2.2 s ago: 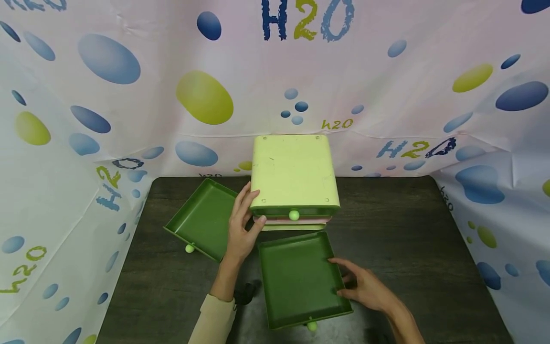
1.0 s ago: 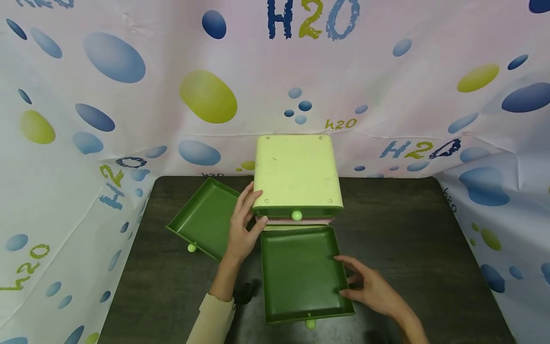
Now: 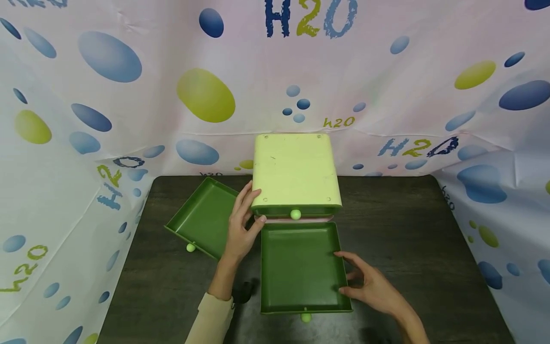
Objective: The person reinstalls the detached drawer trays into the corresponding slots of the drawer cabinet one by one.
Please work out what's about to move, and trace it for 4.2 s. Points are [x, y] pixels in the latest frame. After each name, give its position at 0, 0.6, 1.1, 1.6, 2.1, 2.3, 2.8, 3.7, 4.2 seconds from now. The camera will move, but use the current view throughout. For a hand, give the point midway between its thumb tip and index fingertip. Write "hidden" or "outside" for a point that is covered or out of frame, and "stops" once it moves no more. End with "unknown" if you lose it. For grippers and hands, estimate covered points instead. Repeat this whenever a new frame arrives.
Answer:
green drawer tray with round knob: [302, 268] [301, 263] [300, 262] [299, 261] [298, 259] [298, 259] [296, 255] [296, 253] [294, 250]
right hand: [336, 272] [335, 270] [335, 268] [333, 265] [332, 263] [332, 263] [331, 258] [330, 251] [327, 248]

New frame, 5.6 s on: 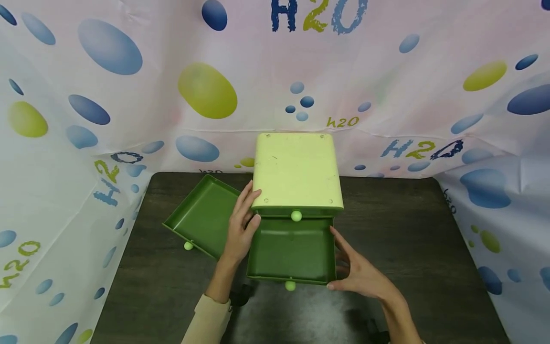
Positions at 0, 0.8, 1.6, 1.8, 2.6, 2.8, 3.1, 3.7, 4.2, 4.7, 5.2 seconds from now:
green drawer tray with round knob: [292, 248] [293, 245] [293, 239] [294, 239] [294, 236] [295, 235] [294, 233] [295, 232] stops
right hand: [329, 253] [329, 250] [331, 244] [331, 244] [328, 243] [328, 243] [328, 238] [329, 236] [332, 231] [333, 226] [334, 223]

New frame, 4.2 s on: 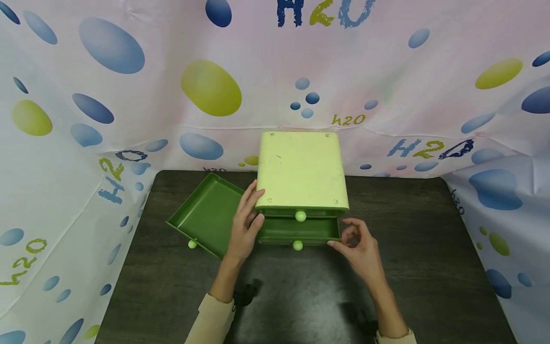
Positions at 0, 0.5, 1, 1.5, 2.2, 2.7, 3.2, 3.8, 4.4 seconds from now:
right hand: [336, 232] [338, 228] [338, 224] [338, 223] [337, 218] [336, 214] stops

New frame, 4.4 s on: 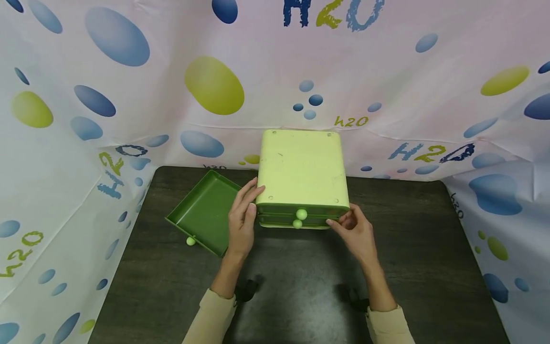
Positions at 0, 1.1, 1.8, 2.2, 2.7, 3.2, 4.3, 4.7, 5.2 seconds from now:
left hand: [258, 195] [242, 203] [222, 208] [221, 208] [225, 210] [225, 212] [192, 203] stops
right hand: [334, 213] [345, 205] [347, 201] [345, 197] [343, 198] stops

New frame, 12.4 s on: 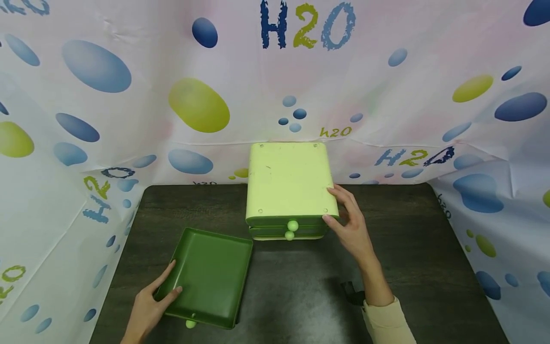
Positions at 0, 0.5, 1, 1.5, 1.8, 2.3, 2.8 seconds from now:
green drawer tray with round knob: [209, 277] [222, 286] [234, 283] [245, 284] [247, 283] [256, 286] [264, 287]
left hand: [176, 273] [190, 283] [205, 284] [216, 286] [218, 288] [228, 290] [237, 291]

